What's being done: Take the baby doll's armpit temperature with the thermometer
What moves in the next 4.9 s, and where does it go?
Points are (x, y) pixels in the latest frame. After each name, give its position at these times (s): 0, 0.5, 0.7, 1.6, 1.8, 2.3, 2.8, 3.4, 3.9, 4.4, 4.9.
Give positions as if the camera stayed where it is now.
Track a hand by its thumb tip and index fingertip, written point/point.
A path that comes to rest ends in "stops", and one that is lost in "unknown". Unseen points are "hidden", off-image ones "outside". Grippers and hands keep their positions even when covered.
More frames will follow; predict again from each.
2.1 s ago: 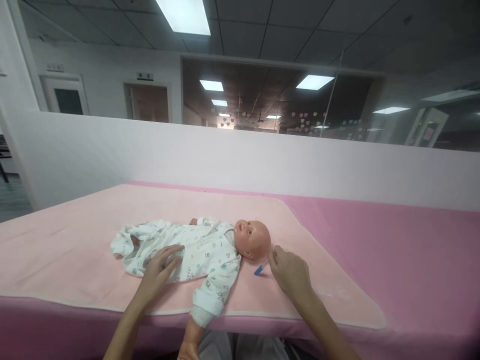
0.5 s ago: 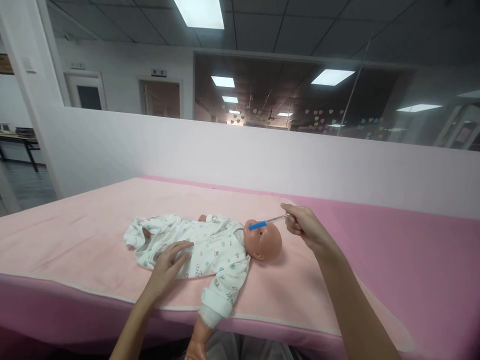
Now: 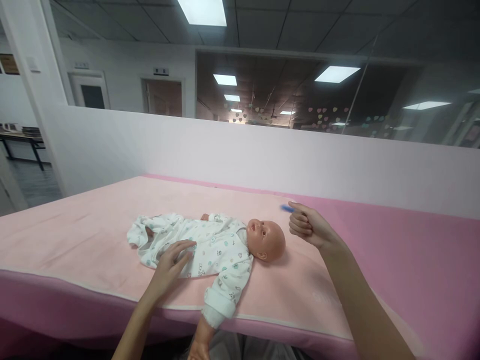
thermometer with blue tip: (289, 209) (269, 208) (270, 207) (264, 277) (261, 276) (259, 272) (259, 269) (257, 264) stops
left hand: (191, 251)/(196, 243) (191, 251)/(196, 243) (190, 251)/(196, 243) (191, 252)/(195, 243) (191, 252)/(195, 242) (234, 229)/(237, 227) (234, 230)/(231, 236) (227, 231)/(232, 228) (232, 229)/(233, 234) stops
right hand: (288, 203)/(306, 217) (278, 199)/(294, 213) (277, 198)/(291, 210) (273, 283)/(272, 289) (267, 284)/(270, 295) (266, 284)/(267, 291) (262, 275)/(265, 281) (228, 232)/(222, 225) (232, 236)/(225, 230) (232, 234)/(226, 230) (231, 239)/(224, 230)

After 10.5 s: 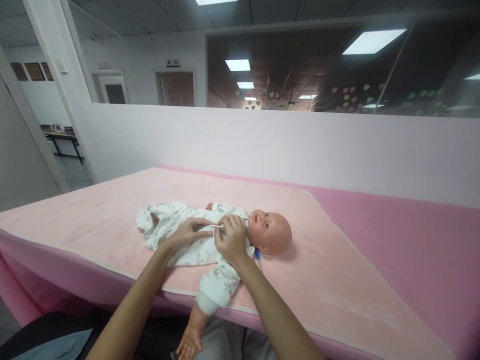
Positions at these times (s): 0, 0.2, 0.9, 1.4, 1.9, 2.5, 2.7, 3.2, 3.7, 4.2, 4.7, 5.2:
thermometer with blue tip: (258, 258) (258, 258) (258, 258) (258, 258) (258, 258) (258, 258) (258, 258) (258, 258) (258, 258) (257, 229) hidden hidden
left hand: (212, 234)/(217, 226) (212, 232)/(217, 224) (213, 231)/(216, 227) (206, 230)/(206, 227) (192, 232)/(194, 233) (195, 235)/(198, 230) (194, 233)/(197, 231) (198, 226)/(197, 227) (204, 215)/(209, 213) (227, 205)/(224, 215) (231, 207)/(223, 216) (230, 190)/(230, 193)
right hand: (219, 228)/(218, 227) (219, 228)/(219, 228) (219, 230)/(218, 232) (221, 227)/(219, 230) (221, 227)/(219, 229) (222, 226)/(219, 228) (222, 225)/(219, 228) (223, 231)/(222, 234) (270, 287)/(270, 286) (286, 245)/(281, 250) (239, 207)/(235, 209) (226, 215)/(228, 217)

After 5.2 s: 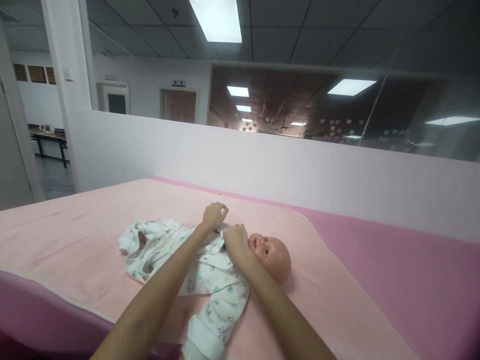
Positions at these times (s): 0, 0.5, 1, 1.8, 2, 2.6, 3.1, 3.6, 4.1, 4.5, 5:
left hand: (226, 210)/(225, 213) (225, 224)/(218, 233) (226, 226)/(218, 235) stops
right hand: (221, 238)/(223, 241) (232, 265)/(229, 268) (274, 233)/(267, 239) (281, 237)/(265, 243) stops

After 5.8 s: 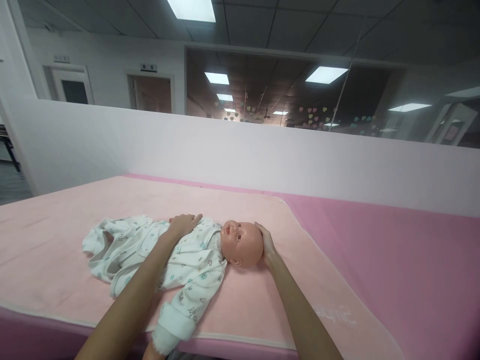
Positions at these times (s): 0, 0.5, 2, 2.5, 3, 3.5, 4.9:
left hand: (200, 218)/(198, 223) (200, 218)/(199, 222) (200, 218)/(198, 223) (200, 217)/(197, 224) (201, 217)/(198, 222) (200, 218)/(198, 223) (200, 209)/(202, 212)

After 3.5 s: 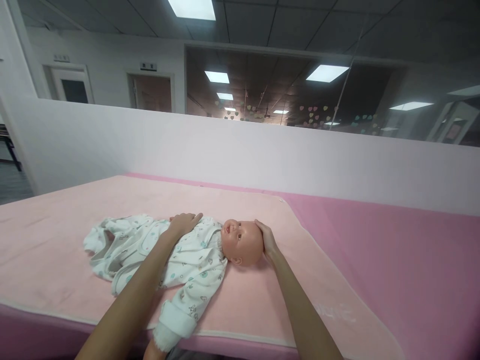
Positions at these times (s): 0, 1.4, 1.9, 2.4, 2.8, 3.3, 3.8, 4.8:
thermometer with blue tip: hidden hidden hidden hidden (217, 202) (214, 191) (246, 248) hidden
left hand: (201, 216)/(198, 222) (200, 208)/(202, 211) (203, 213)/(205, 214) (201, 209)/(203, 213) (203, 213)/(204, 216) (209, 233)/(211, 231) (207, 224)/(211, 227) (207, 228)/(211, 229)
right hand: (254, 219)/(250, 224) (252, 219)/(246, 225) (228, 220)/(224, 222) (219, 218)/(214, 221) (235, 194)/(230, 197) (234, 189)/(231, 186) (265, 256)/(260, 252) (208, 238)/(206, 242)

